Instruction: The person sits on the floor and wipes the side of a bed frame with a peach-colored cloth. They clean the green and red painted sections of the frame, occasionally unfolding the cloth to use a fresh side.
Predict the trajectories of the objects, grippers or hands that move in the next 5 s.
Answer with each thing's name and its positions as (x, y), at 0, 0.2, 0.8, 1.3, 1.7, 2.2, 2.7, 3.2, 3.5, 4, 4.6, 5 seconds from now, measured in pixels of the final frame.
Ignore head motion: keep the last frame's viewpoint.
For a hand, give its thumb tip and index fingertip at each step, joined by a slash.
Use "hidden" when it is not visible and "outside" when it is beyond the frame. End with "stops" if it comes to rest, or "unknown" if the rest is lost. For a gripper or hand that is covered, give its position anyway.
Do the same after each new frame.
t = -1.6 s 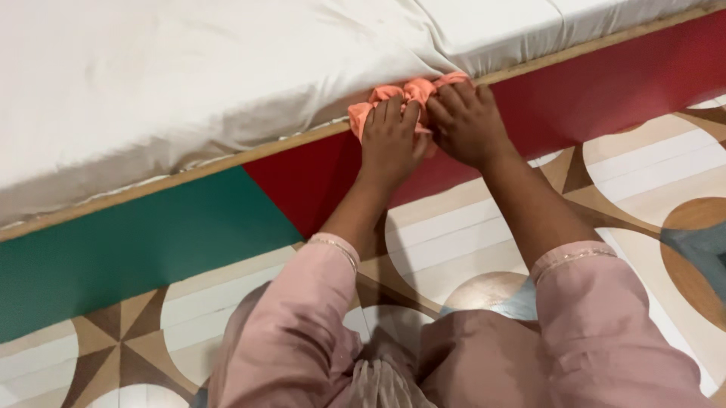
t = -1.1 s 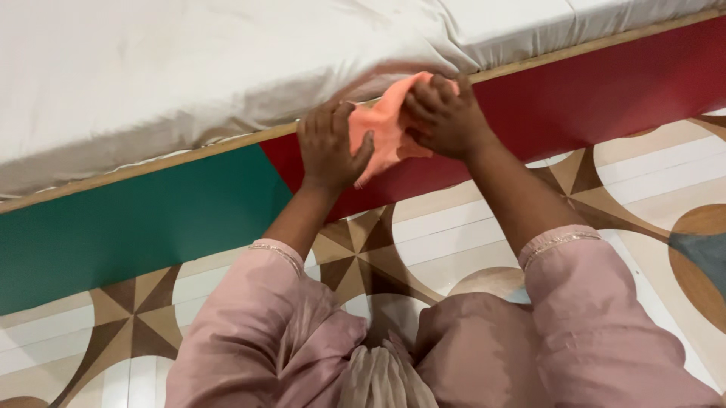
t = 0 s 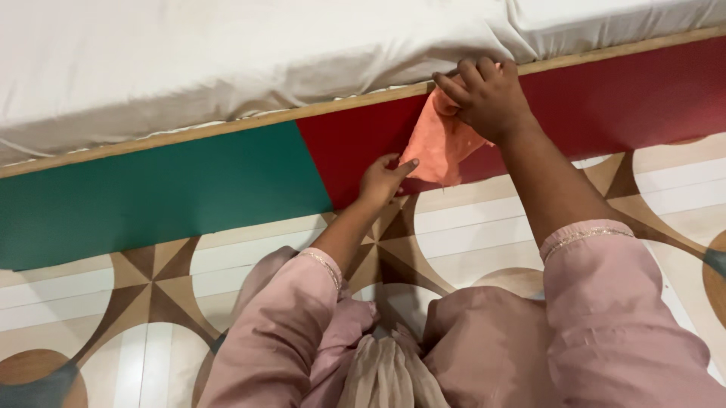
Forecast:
peach-colored cloth: (442, 138) (459, 139) (430, 137) (435, 77) (405, 104) (389, 127) (418, 91) (347, 129) (281, 146) (449, 114) (407, 112) (352, 128)
left hand: (416, 163)/(396, 159) (436, 164)/(415, 156) (404, 160)/(394, 144) (403, 90)/(414, 71) (363, 127)/(375, 102) (350, 135)/(351, 112) (365, 85)/(380, 71) (354, 163)/(326, 123) (299, 168)/(251, 137) (455, 144)/(432, 102) (402, 136)/(394, 102) (358, 148)/(335, 118)
right hand: (449, 105)/(442, 76) (470, 94)/(459, 74) (457, 104)/(462, 106) (460, 74)/(449, 70) (408, 128)/(399, 116) (419, 111)/(424, 93) (463, 79)/(461, 80) (362, 154)/(348, 126) (296, 162)/(279, 140) (456, 138)/(455, 103) (406, 140)/(411, 106) (366, 144)/(352, 122)

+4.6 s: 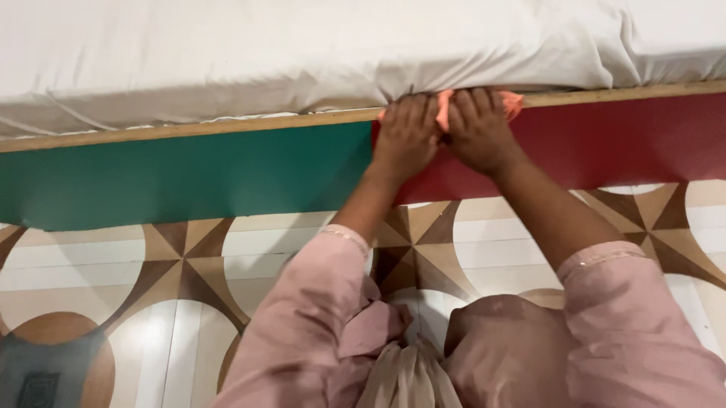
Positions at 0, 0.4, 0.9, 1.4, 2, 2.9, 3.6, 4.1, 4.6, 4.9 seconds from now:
peach-colored cloth: (446, 110) (387, 121) (545, 117) (539, 118) (348, 114) (517, 108) (406, 102) (356, 116) (404, 116) (516, 114)
left hand: (437, 134)/(434, 98) (391, 143)/(370, 109) (531, 140)/(529, 103) (517, 138)/(525, 105) (337, 133)/(329, 99) (497, 126)/(496, 92) (407, 124)/(395, 95) (360, 139)/(333, 102) (412, 137)/(387, 102) (503, 137)/(500, 96)
right hand: (440, 139)/(451, 103) (399, 140)/(388, 115) (532, 130)/(549, 103) (515, 141)/(537, 102) (356, 139)/(350, 104) (530, 119)/(526, 96) (418, 121)/(413, 94) (383, 130)/(363, 102) (414, 142)/(412, 103) (508, 134)/(526, 96)

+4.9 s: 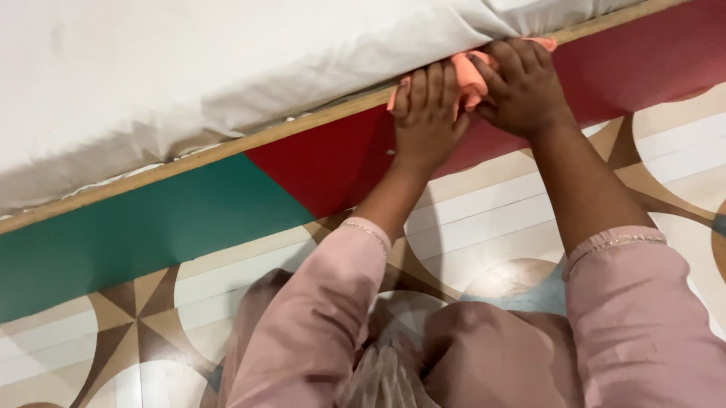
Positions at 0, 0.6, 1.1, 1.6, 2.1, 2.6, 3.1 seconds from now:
peach-colored cloth: (470, 77) (398, 101) (297, 119) (332, 113) (489, 66) (433, 75) (333, 116)
left hand: (463, 104)/(447, 62) (398, 131)/(379, 91) (302, 135)/(275, 106) (346, 124)/(303, 97) (476, 96)/(474, 51) (418, 107)/(413, 64) (331, 136)/(308, 103)
right hand: (466, 100)/(475, 55) (395, 125)/(404, 81) (318, 137)/(297, 106) (367, 131)/(341, 103) (481, 87)/(493, 50) (422, 103)/(435, 59) (355, 143)/(341, 99)

